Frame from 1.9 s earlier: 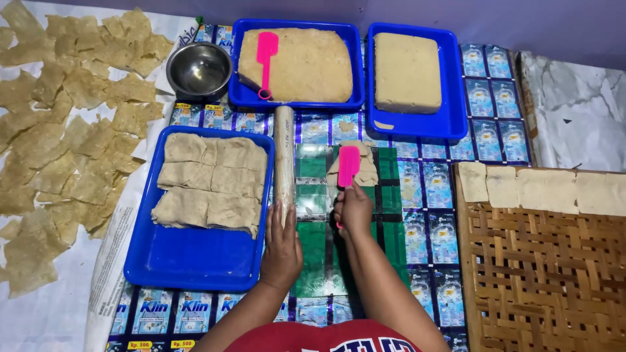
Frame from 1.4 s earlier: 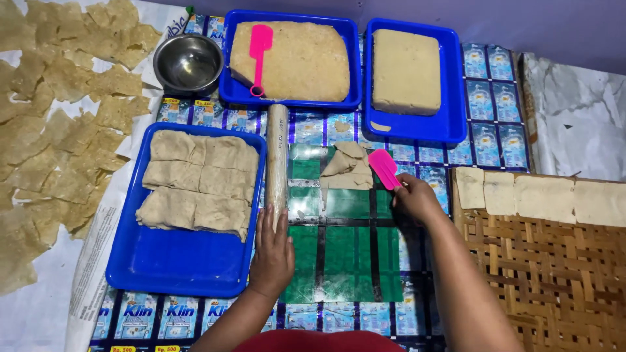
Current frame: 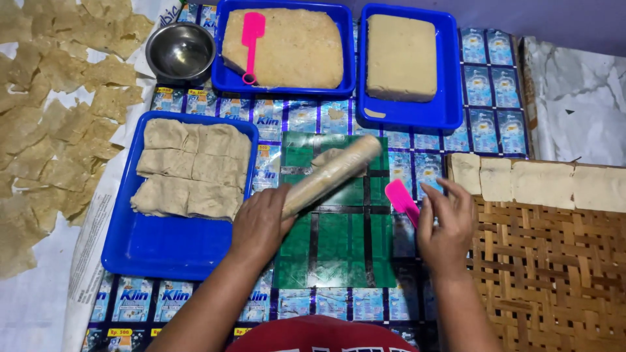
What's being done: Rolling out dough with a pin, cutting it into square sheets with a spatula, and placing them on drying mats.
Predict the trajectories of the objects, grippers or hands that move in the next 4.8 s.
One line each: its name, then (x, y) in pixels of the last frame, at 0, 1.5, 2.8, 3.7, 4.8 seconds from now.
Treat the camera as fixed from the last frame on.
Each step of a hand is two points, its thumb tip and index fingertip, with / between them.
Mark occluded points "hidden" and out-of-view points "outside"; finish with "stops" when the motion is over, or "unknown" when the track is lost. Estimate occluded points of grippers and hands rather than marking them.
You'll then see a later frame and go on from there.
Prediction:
wooden rolling pin: (321, 182) (342, 173) (347, 167) (337, 171) (331, 200)
irregular piece of dough: (337, 163) (341, 169) (341, 169) (337, 171) (331, 182)
left hand: (291, 218)/(288, 186) (317, 154)/(316, 133) (327, 121)/(324, 96) (312, 134)/(302, 106) (304, 193)/(298, 170)
right hand: (428, 199)/(423, 187) (367, 152)/(368, 127) (373, 185)/(371, 161) (363, 132)/(375, 104) (355, 191)/(362, 165)

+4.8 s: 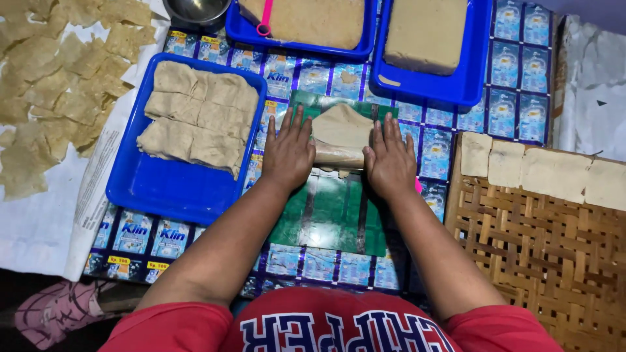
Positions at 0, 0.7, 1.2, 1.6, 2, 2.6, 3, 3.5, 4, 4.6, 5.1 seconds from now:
wooden rolling pin: (339, 155) (341, 134) (339, 134) (361, 167) (386, 176) (342, 163) (335, 155) (339, 126) (337, 145) (331, 161) (335, 187)
irregular piece of dough: (341, 137) (340, 136) (340, 129) (368, 137) (346, 137) (348, 130) (341, 132) (338, 137) (337, 131) (336, 129) (339, 148)
left hand: (313, 144)/(310, 120) (316, 99)/(309, 78) (315, 113)/(312, 93) (363, 127)/(368, 101) (412, 124)/(416, 100) (316, 143)/(310, 130) (311, 124)/(304, 108) (319, 68)/(307, 39) (310, 104)/(301, 74) (306, 137)/(305, 111) (304, 198)/(300, 170)
right hand: (365, 150)/(376, 124) (367, 103)/(374, 78) (357, 130)/(369, 101) (362, 210)/(383, 183) (390, 212)/(407, 196) (371, 174)/(362, 156) (354, 149)/(366, 125) (361, 81)/(377, 58) (364, 116)/(375, 97) (353, 150)/(360, 125) (422, 173)/(413, 162)

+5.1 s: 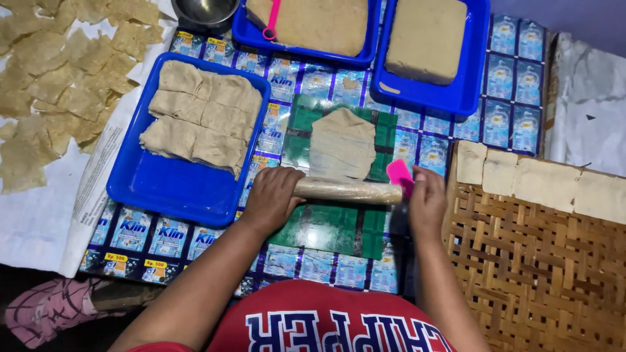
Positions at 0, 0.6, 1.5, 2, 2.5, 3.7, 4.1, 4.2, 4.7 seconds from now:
wooden rolling pin: (337, 191) (290, 126) stops
pink spatula: (408, 189) (402, 204) (370, 192) (419, 168) (422, 161) (375, 145) (363, 159) (361, 200) (326, 229)
left hand: (306, 200)/(304, 173) (290, 174)/(300, 156) (290, 176)/(295, 156) (289, 176)/(295, 156) (288, 178)/(296, 157) (287, 178)/(293, 158) stops
right hand: (419, 179)/(412, 169) (399, 198)/(408, 197) (366, 185)/(376, 180) (416, 169)/(412, 163) (412, 158)/(412, 162) (361, 148)/(366, 147) (352, 166)/(355, 160) (351, 202)/(358, 197) (317, 231)/(328, 222)

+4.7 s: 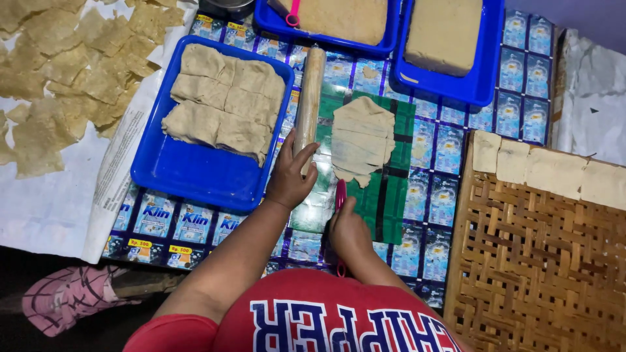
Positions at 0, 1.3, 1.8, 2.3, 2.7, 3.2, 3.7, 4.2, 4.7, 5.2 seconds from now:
pink spatula: (340, 215) (385, 153) (425, 171) (399, 162) (399, 164) (419, 171) (419, 126) (412, 137) (397, 204) (357, 198)
right hand: (338, 216)/(347, 207) (383, 156)/(387, 153) (418, 174)/(417, 173) (391, 163)/(393, 164) (388, 164)/(385, 155) (408, 166)/(403, 160) (410, 118)/(415, 119) (410, 143)/(405, 136) (392, 200)/(393, 209) (353, 195)/(355, 197)

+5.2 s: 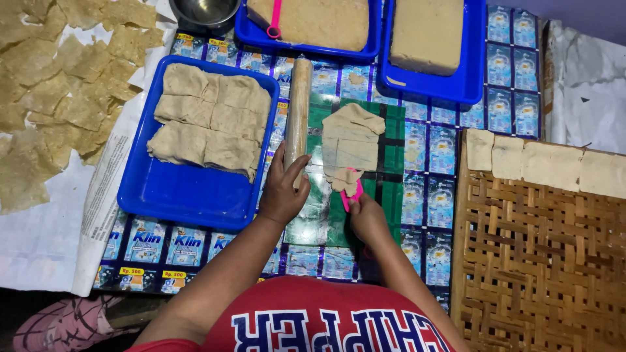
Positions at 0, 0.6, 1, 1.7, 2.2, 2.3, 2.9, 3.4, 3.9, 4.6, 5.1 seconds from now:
pink spatula: (356, 205) (389, 116) (404, 152) (384, 178) (370, 175) (381, 175) (406, 171) stops
square dough sheet: hidden hidden hidden (365, 152) (350, 155) (362, 159) (388, 170) (439, 203) (588, 235) outside outside
left hand: (304, 175)/(311, 155) (305, 173)/(311, 153) (303, 169)/(306, 146) (359, 152)/(364, 152) (340, 132)/(356, 148) (360, 147)/(360, 151) (388, 163)/(391, 157) (428, 186)/(431, 177) (570, 213)/(579, 209) outside outside
right hand: (351, 203)/(354, 204) (388, 138)/(395, 113) (402, 159)/(402, 155) (383, 176)/(384, 184) (370, 197)/(379, 168) (377, 197)/(388, 170) (415, 178)/(388, 172) (483, 211)/(458, 201) outside/(623, 243) outside outside

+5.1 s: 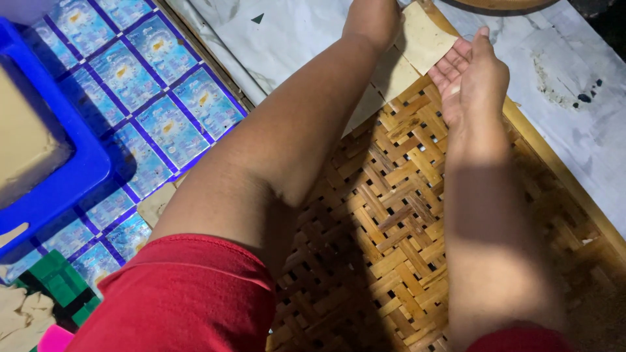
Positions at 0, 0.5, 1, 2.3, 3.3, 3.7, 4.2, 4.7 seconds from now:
pink spatula: (57, 341) (57, 341) (57, 341) outside (106, 307) (14, 308) outside outside
irregular piece of dough: (22, 318) (22, 318) (22, 318) (49, 300) (54, 306) (56, 305) (17, 339) (33, 343)
square dough sheet: (425, 38) (404, 40) (404, 40) hidden hidden hidden hidden hidden
left hand: (398, 15)/outside (360, 58)/(359, 2) outside outside outside outside outside outside
right hand: (488, 33)/(454, 37) (451, 120)/(441, 106) outside/(197, 344) (93, 334)/(90, 316) (140, 290)/(144, 280) (58, 284)/(62, 275) (70, 337)/(54, 336) outside

